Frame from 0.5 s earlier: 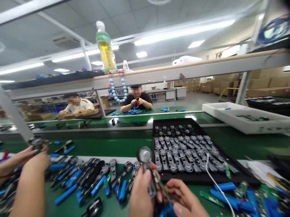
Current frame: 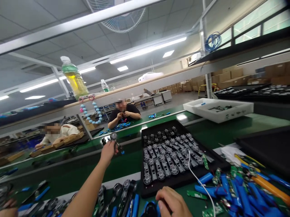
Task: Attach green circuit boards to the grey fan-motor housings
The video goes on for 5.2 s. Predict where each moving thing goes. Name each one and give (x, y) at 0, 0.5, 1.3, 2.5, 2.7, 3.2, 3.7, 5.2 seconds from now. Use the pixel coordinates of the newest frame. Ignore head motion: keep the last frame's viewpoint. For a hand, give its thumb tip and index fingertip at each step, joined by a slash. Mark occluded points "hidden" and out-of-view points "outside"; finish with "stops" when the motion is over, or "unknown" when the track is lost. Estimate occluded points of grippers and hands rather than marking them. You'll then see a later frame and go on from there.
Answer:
grey fan-motor housing: (114, 142) (120, 164) (98, 173) stops
green circuit board with blue battery: (120, 148) (127, 161) (104, 170) stops
grey fan-motor housing: hidden hidden (123, 187) (145, 191) (147, 193) (143, 194) (137, 195) (139, 197)
green circuit board with blue battery: hidden hidden outside outside outside (160, 198) (158, 201) (159, 203)
left hand: (119, 140)/(119, 140) (126, 157)/(124, 155) (128, 192)/(130, 187) (148, 201)/(148, 191) (150, 191)/(150, 198) (145, 195)/(148, 198) (148, 193)/(147, 200) (148, 195)/(148, 207)
right hand: (161, 202)/(156, 205) (164, 200)/(160, 203) (160, 200)/(155, 199) (177, 201)/(175, 206) outside (159, 197)/(161, 203) (157, 202)/(158, 206) (160, 203)/(158, 214)

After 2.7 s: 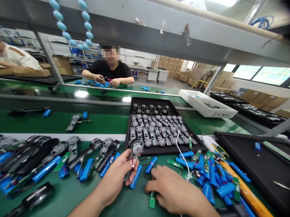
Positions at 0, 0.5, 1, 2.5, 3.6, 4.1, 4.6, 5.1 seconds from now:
grey fan-motor housing: (134, 157) (130, 158) (124, 158) (126, 160) (131, 167) (136, 161) (136, 161) (134, 163)
green circuit board with blue battery: (152, 198) (151, 165) (149, 168) (147, 168) (147, 174) (149, 166) (149, 166) (148, 169)
left hand: (139, 157)/(135, 161) (134, 160)/(135, 162) (139, 159)/(134, 164) (138, 161)/(134, 171) (143, 170)/(137, 181) (141, 163)/(144, 161) (142, 163)/(145, 161) (140, 165)/(141, 167)
right hand: (154, 196)/(148, 196) (153, 165)/(148, 169) (149, 169)/(145, 170) (149, 170)/(143, 178) (149, 175)/(143, 185) (150, 164)/(144, 174) (150, 166)/(143, 175) (149, 168)/(144, 179)

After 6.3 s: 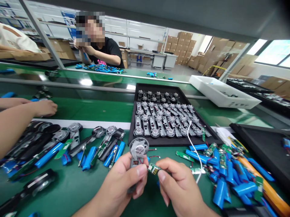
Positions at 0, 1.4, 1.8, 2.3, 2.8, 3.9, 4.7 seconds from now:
grey fan-motor housing: (138, 158) (134, 154) (136, 160) (136, 161) (136, 160) (127, 156) (133, 161)
left hand: (145, 164)/(146, 165) (146, 159)/(141, 166) (146, 166)/(143, 172) (147, 164)/(143, 171) (147, 164)/(142, 171) (140, 157)/(137, 163) (146, 160)/(144, 169)
right hand: (156, 169)/(151, 179) (153, 167)/(146, 176) (154, 169)/(150, 179) (156, 170)/(148, 180) (153, 170)/(149, 179) (157, 170)/(147, 161) (162, 166)/(151, 157)

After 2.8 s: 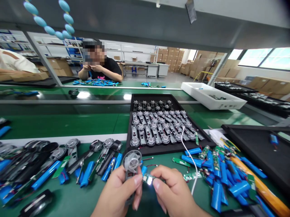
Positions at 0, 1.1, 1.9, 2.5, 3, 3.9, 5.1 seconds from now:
grey fan-motor housing: (132, 170) (124, 167) (129, 171) (134, 169) (130, 169) (131, 172) (132, 173)
green circuit board with blue battery: (149, 180) (147, 176) (149, 173) (153, 182) (151, 176) (153, 178) (154, 179)
left hand: (142, 172)/(139, 181) (135, 166)/(134, 173) (141, 169)/(140, 178) (147, 171)/(142, 184) (145, 171)/(142, 180) (146, 173)/(142, 184) (146, 174)/(141, 185)
right hand: (149, 179)/(146, 189) (152, 178)/(144, 170) (157, 174)/(147, 165) (151, 179)/(151, 184) (152, 172)/(155, 184) (155, 175)/(156, 187) (155, 178)/(156, 189)

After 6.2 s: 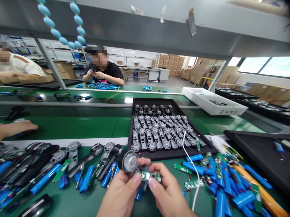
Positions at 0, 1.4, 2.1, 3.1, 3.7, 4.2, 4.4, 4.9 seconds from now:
grey fan-motor housing: (131, 166) (125, 169) (137, 171) (131, 154) (132, 161) (135, 174) (133, 174) (133, 173)
green circuit board with blue battery: (151, 177) hidden (151, 181) (148, 170) (155, 164) (154, 174) stops
left hand: (139, 171)/(143, 161) (131, 173)/(141, 171) (143, 176)/(149, 176) (151, 159)/(140, 164) (152, 166)/(144, 166) (147, 175)/(145, 174) (147, 177)/(145, 174) (149, 181)/(145, 176)

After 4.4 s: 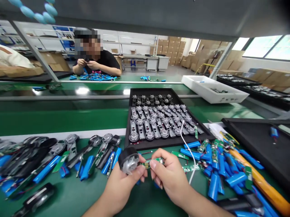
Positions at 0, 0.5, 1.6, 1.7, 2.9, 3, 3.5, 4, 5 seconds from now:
grey fan-motor housing: (130, 163) (129, 162) (127, 162) (128, 163) (127, 164) (126, 164) (132, 161) (126, 152) (128, 154)
green circuit board with blue battery: (153, 163) (152, 164) (151, 164) (152, 164) (150, 166) (149, 164) (154, 161) (146, 151) (149, 154)
left hand: (143, 165)/(142, 163) (144, 169)/(141, 164) (143, 169)/(142, 164) (143, 170)/(141, 165) (141, 170)/(141, 164) (141, 168)/(139, 163) (148, 164)/(142, 160) (143, 156)/(138, 153) (144, 160)/(140, 155)
right hand: (148, 160)/(153, 165) (148, 160)/(154, 168) (148, 162)/(153, 168) (148, 162)/(153, 168) (153, 157)/(151, 165) (158, 153)/(149, 156) (170, 138)/(166, 143) (159, 146)/(153, 151) (167, 168)/(162, 173)

